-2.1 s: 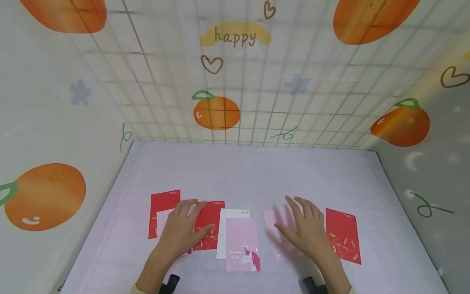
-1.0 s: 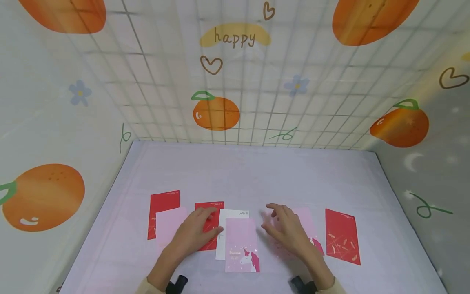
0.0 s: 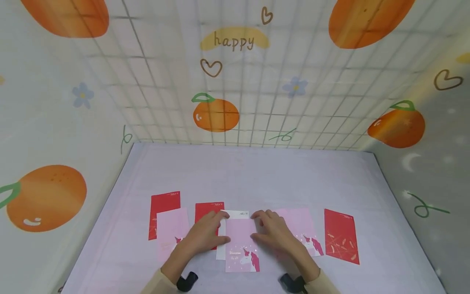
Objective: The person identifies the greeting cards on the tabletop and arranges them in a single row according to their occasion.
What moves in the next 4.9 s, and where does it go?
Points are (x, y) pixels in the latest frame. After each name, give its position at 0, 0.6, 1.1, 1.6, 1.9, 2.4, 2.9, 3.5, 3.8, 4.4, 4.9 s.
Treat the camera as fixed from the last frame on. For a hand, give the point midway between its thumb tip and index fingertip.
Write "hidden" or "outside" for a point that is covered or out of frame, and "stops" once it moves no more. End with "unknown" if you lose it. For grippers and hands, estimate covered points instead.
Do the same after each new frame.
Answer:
pink unicorn greeting card: (242, 245) (242, 245) (241, 245) (241, 245) (242, 246) (242, 244) (243, 241) (245, 236) (247, 230) (249, 226) (250, 225)
right hand: (251, 226) (250, 225) (252, 224) (252, 223) (252, 223) (252, 222) (254, 218) (257, 213) (260, 209) (263, 205) (263, 205)

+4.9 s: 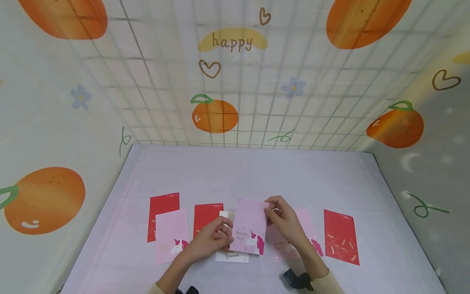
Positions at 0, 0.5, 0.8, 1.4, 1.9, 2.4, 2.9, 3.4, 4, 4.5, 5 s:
pink unicorn greeting card: (249, 226) (249, 225) (248, 222) (243, 212) (240, 212) (241, 211) (239, 209) (235, 201) (225, 191) (212, 183) (194, 171)
left hand: (232, 233) (232, 233) (231, 230) (228, 223) (226, 222) (226, 221) (223, 219) (219, 210) (210, 201) (196, 192) (178, 180)
right hand: (263, 205) (263, 204) (262, 204) (257, 215) (255, 217) (255, 215) (253, 215) (249, 208) (239, 198) (225, 189) (207, 178)

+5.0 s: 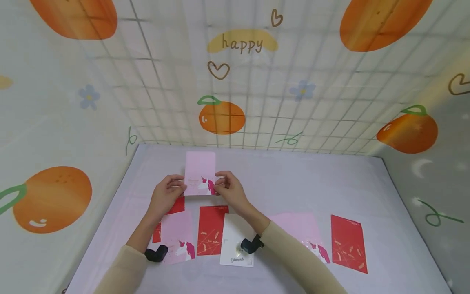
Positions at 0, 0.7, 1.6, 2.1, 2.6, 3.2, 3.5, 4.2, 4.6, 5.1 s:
pink unicorn greeting card: (200, 173) (178, 163) (172, 164) stops
left hand: (184, 182) (163, 170) (156, 170) (154, 172) (154, 172) (154, 169) (162, 170) (178, 186) (184, 197) (190, 204)
right hand: (213, 180) (192, 172) (181, 174) (179, 174) (179, 174) (184, 174) (191, 175) (213, 188) (216, 199) (219, 206)

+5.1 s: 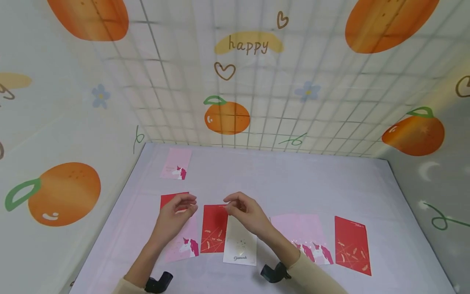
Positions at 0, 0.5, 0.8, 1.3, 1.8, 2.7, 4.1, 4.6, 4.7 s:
left hand: (195, 202) (192, 205) (186, 207) (173, 209) (168, 214) (169, 222) (170, 226) (170, 222) (171, 220)
right hand: (223, 204) (220, 206) (214, 207) (206, 207) (197, 209) (192, 218) (193, 218) (194, 216) (195, 214)

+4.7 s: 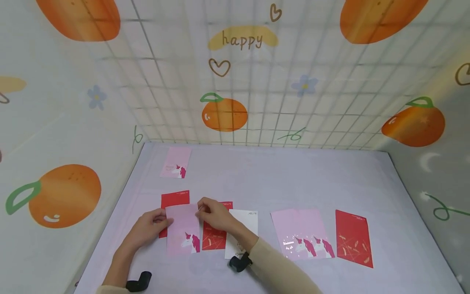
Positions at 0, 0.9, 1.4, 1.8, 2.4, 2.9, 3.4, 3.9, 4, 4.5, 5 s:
pink unicorn greeting card: (183, 229) (194, 216) (217, 213) (231, 215) (240, 217) (244, 212) (247, 207) (247, 208) (247, 208) (245, 203) (242, 201)
left hand: (171, 219) (185, 203) (206, 201) (220, 202) (228, 206) (230, 208) (230, 216) (231, 217) (230, 217) (230, 214) (228, 212)
right hand: (195, 213) (210, 201) (229, 197) (243, 199) (252, 201) (258, 196) (261, 193) (261, 194) (261, 194) (258, 202) (256, 209)

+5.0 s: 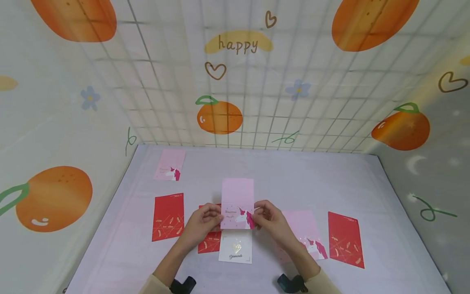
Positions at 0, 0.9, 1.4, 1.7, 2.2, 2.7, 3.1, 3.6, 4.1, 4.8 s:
pink unicorn greeting card: (237, 203) (232, 193) (215, 179) (206, 170) (197, 163) (195, 164) stops
left hand: (223, 214) (216, 201) (200, 186) (191, 177) (183, 168) (180, 167) (178, 169) (181, 171) (181, 171) (184, 167)
right hand: (251, 211) (245, 198) (228, 184) (219, 175) (209, 168) stops

